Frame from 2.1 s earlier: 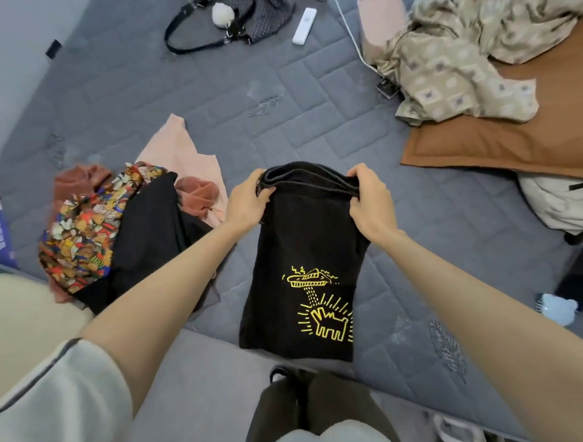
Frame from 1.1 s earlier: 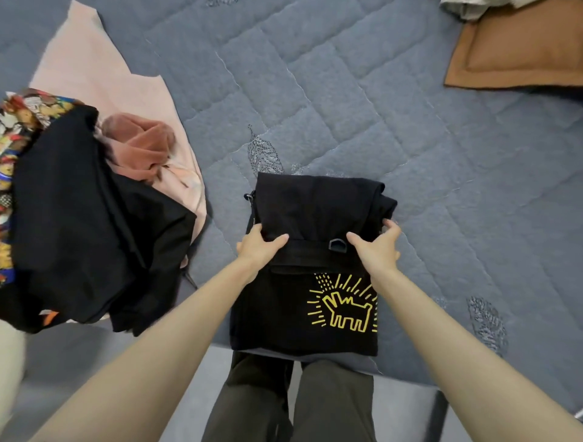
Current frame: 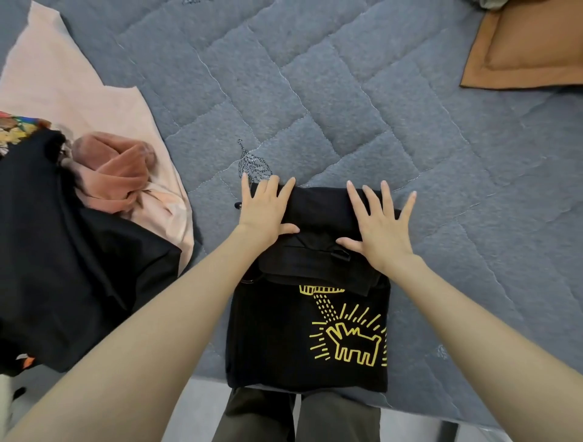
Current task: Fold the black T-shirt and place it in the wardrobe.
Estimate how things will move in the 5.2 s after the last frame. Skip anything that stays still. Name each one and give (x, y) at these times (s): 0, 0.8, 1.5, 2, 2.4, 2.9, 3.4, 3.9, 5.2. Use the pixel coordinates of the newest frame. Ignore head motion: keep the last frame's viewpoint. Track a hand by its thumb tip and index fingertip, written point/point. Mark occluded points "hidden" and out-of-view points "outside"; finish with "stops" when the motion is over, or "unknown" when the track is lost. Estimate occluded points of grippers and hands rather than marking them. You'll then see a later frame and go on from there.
black T-shirt with yellow print: (312, 284) (322, 284) (317, 289) (318, 285) (313, 305) outside outside hidden hidden
left hand: (297, 225)/(289, 175) (264, 256)/(292, 222) (292, 267)/(255, 233) (290, 271)/(253, 263) (263, 301)/(240, 303) outside outside unknown
right hand: (335, 239)/(353, 183) (384, 274)/(376, 243) (336, 285)/(387, 252) (337, 288)/(389, 247) (344, 315)/(394, 251) outside unknown

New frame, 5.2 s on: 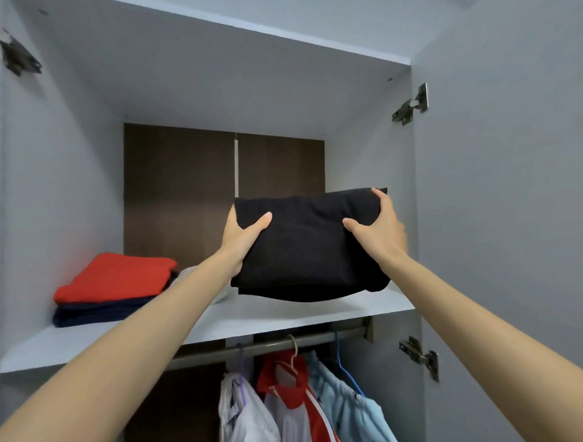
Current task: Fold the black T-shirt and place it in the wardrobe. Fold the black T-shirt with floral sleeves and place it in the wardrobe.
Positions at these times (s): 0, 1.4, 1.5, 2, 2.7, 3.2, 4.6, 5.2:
black T-shirt with yellow print: (310, 246) (278, 282) (278, 282) (285, 277) (285, 277) (285, 277) hidden hidden
left hand: (272, 211)/(253, 202) (266, 267)/(264, 263) (265, 267)/(263, 263) (264, 267)/(264, 251) (365, 363)/(367, 319) unknown
right hand: (347, 216)/(374, 186) (287, 266)/(281, 261) (288, 267)/(283, 261) (299, 262)/(292, 251) (420, 383)/(405, 355) unknown

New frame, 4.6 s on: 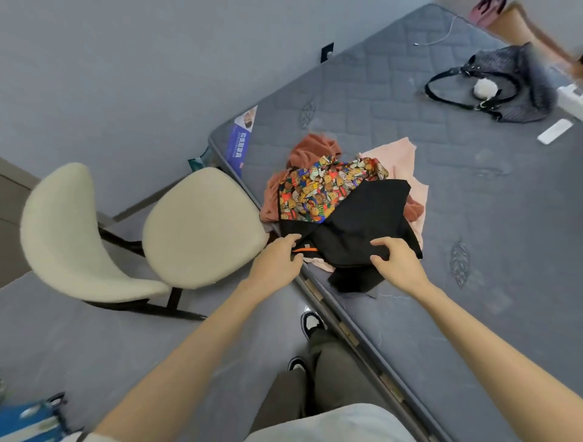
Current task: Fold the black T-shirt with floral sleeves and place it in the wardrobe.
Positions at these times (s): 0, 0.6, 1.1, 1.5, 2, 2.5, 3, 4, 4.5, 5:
black shirt with colorful patterned sleeve: (346, 214) (350, 203) (349, 194) (365, 201) (426, 328) outside outside outside (529, 370) (538, 373)
left hand: (301, 252)/(300, 231) (314, 231)/(315, 221) (317, 237)/(312, 205) (337, 252)/(342, 216) (357, 286)/(367, 265) outside (477, 402)/(462, 403) (523, 311)/(564, 317) (412, 365)/(423, 357) (521, 370)/(533, 361)
right hand: (373, 257)/(371, 243) (339, 264)/(337, 241) (361, 211)/(354, 208) (418, 193)/(409, 196) (578, 335)/(554, 342) outside outside outside outside outside

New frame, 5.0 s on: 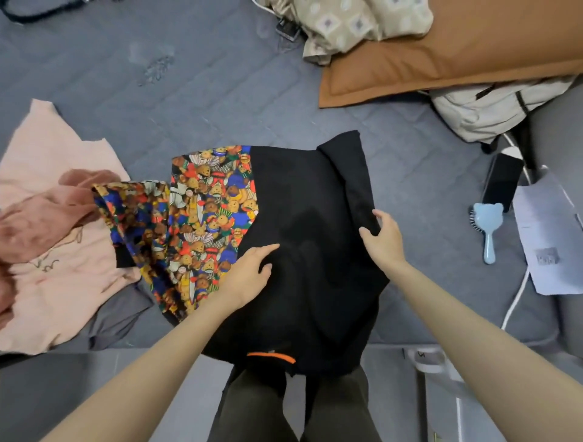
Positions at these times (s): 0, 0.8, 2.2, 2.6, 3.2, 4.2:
black shirt with colorful patterned sleeve: (282, 251) (367, 216) (335, 234) (317, 187) (298, 221) (307, 218)
left hand: (269, 263)/(277, 242) (378, 198)/(381, 170) (325, 167)/(327, 154) (256, 97)/(260, 80) (327, 212)/(318, 195) (309, 196)/(304, 198)
right hand: (362, 227)/(374, 209) (475, 146)/(471, 132) (404, 203)/(411, 203) (390, 123)/(399, 117) (383, 235)/(387, 227) (394, 216)/(385, 230)

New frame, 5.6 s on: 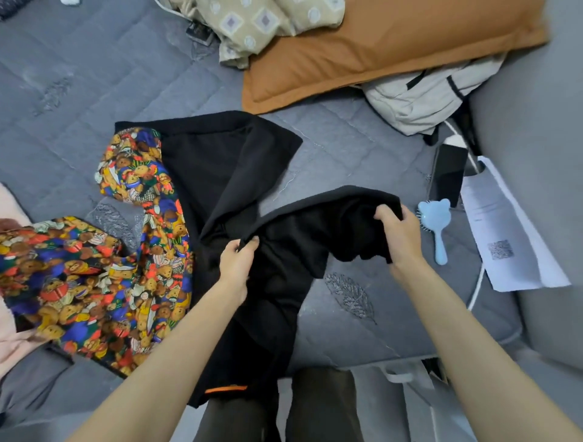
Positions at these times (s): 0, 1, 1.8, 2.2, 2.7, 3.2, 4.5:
black shirt with colorful patterned sleeve: (214, 260) (254, 257) (246, 246) (247, 241) (203, 261) stops
left hand: (259, 237)/(256, 240) (417, 280)/(412, 262) (75, 328)/(64, 329) (74, 290)/(76, 297) outside outside outside
right hand: (373, 210)/(374, 212) (524, 271)/(513, 269) (134, 285)/(151, 273) (138, 256)/(128, 242) (55, 308)/(56, 304) (52, 288)/(44, 295) (54, 279)/(48, 280)

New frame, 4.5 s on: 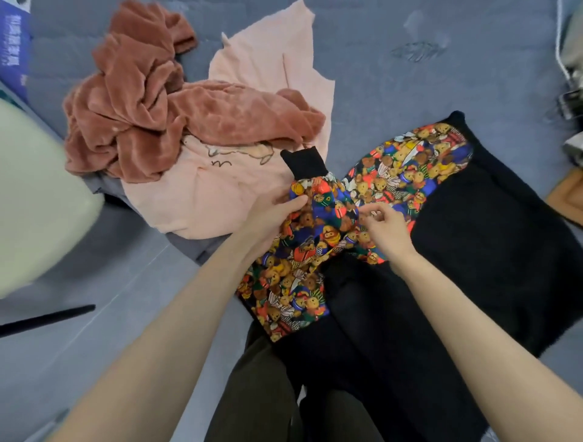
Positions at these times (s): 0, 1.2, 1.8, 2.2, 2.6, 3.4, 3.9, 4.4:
black shirt with colorful patterned sleeve: (405, 278) (407, 270) (403, 283) (403, 279) (403, 279) (419, 314) (431, 286) (443, 275)
left hand: (307, 201)/(310, 193) (401, 372)/(403, 353) (357, 339)/(385, 321) (286, 384)/(332, 355) (285, 350)/(326, 346) (341, 364)/(341, 344) (404, 251)/(393, 245) (410, 280)/(419, 258)
right hand: (366, 218)/(358, 213) outside/(533, 440) (402, 413)/(419, 377) outside/(395, 400) (383, 430)/(386, 391) outside/(431, 435) (502, 351)/(498, 340) (444, 303)/(466, 289)

